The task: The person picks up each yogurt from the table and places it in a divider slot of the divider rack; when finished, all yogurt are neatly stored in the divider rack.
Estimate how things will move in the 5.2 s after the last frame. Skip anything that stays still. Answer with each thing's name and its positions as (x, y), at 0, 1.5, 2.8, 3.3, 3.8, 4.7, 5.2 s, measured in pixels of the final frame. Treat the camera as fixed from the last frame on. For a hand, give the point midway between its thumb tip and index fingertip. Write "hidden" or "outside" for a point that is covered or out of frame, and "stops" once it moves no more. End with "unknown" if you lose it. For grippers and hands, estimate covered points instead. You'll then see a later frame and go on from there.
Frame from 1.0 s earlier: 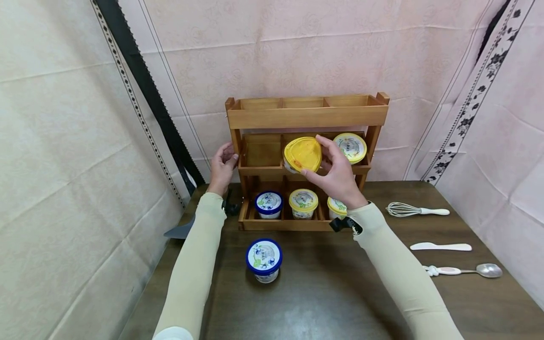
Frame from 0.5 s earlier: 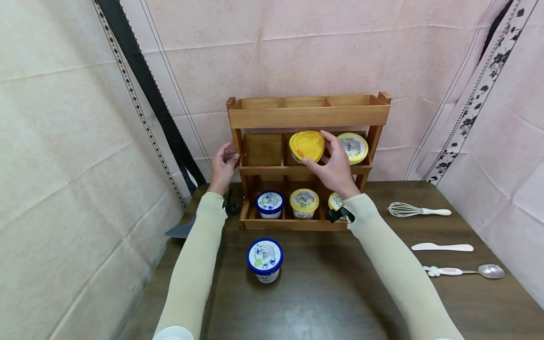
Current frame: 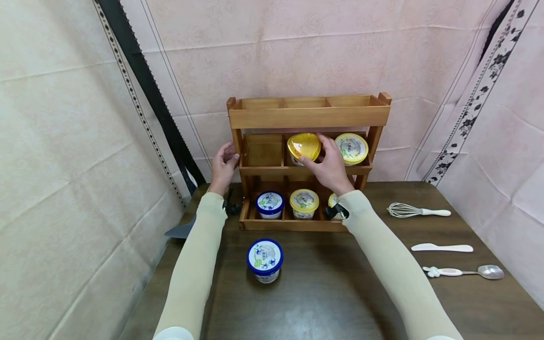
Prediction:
yogurt cup with blue lid: (265, 260) (265, 260) (265, 260) (264, 260) (266, 254) (264, 217) (262, 194)
right hand: (306, 146) (304, 170) (270, 237) (264, 255) (266, 248) (266, 214) (264, 189)

